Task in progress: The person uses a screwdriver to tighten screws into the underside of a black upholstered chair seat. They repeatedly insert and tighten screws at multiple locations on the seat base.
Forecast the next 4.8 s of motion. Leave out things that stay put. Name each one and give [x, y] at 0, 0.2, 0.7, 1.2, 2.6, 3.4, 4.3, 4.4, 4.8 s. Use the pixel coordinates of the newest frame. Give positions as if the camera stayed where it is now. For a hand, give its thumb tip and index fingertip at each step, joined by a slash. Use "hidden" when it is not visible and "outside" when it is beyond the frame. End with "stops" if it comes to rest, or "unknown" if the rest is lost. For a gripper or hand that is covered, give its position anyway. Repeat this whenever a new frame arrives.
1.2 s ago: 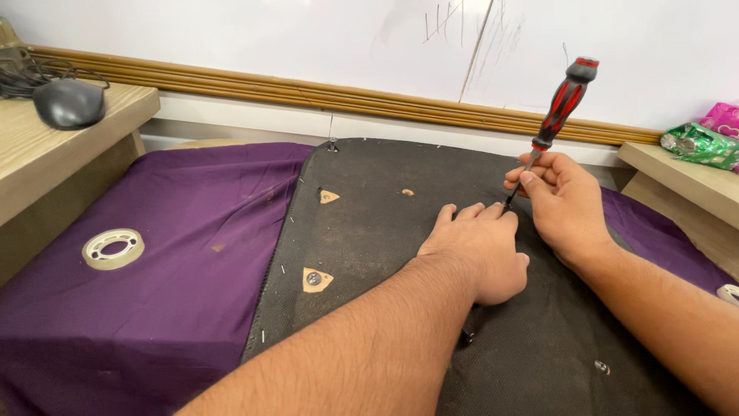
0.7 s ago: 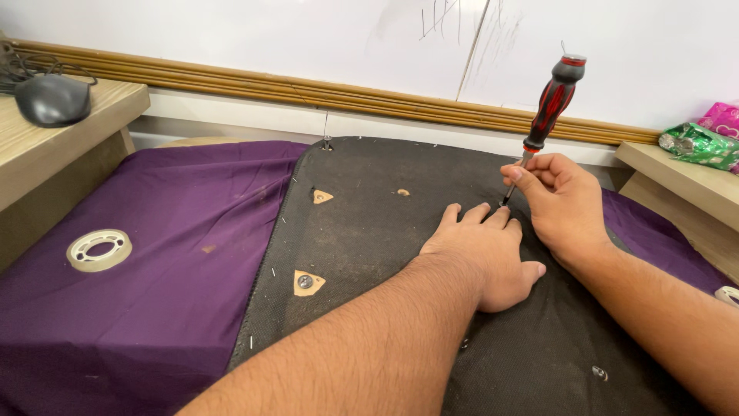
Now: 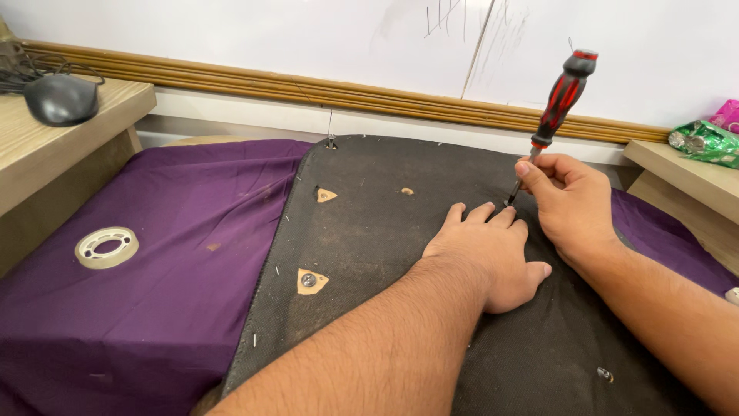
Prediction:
red and black screwdriver: [550, 125] [554, 124] [552, 123] [549, 123] [553, 121] [549, 119] [568, 122] stops

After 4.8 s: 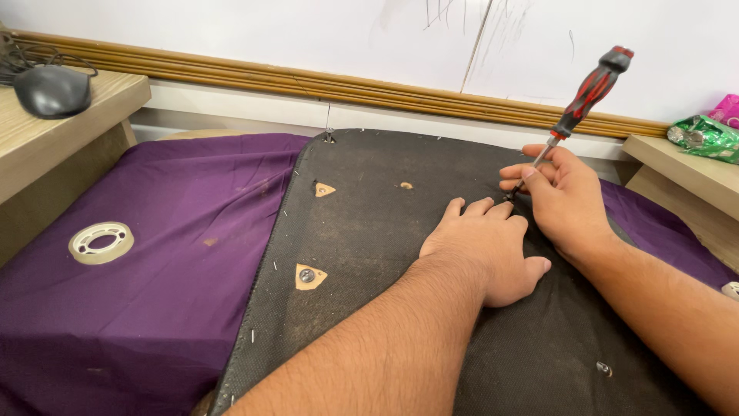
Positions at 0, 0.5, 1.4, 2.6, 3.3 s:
red and black screwdriver: [569, 119] [564, 117] [552, 112] [434, 174] [396, 193]
small dark metal screw: [509, 196] [508, 197] [508, 198] [507, 198] [554, 159]
left hand: [544, 264]/[512, 233] [543, 264]/[512, 230] [544, 264]/[512, 230] [448, 179]/[396, 140] [435, 195]/[411, 160]
right hand: [526, 168]/[522, 152] [527, 164]/[523, 152] [521, 165]/[520, 153] [513, 174]/[513, 178] [503, 199]/[512, 179]

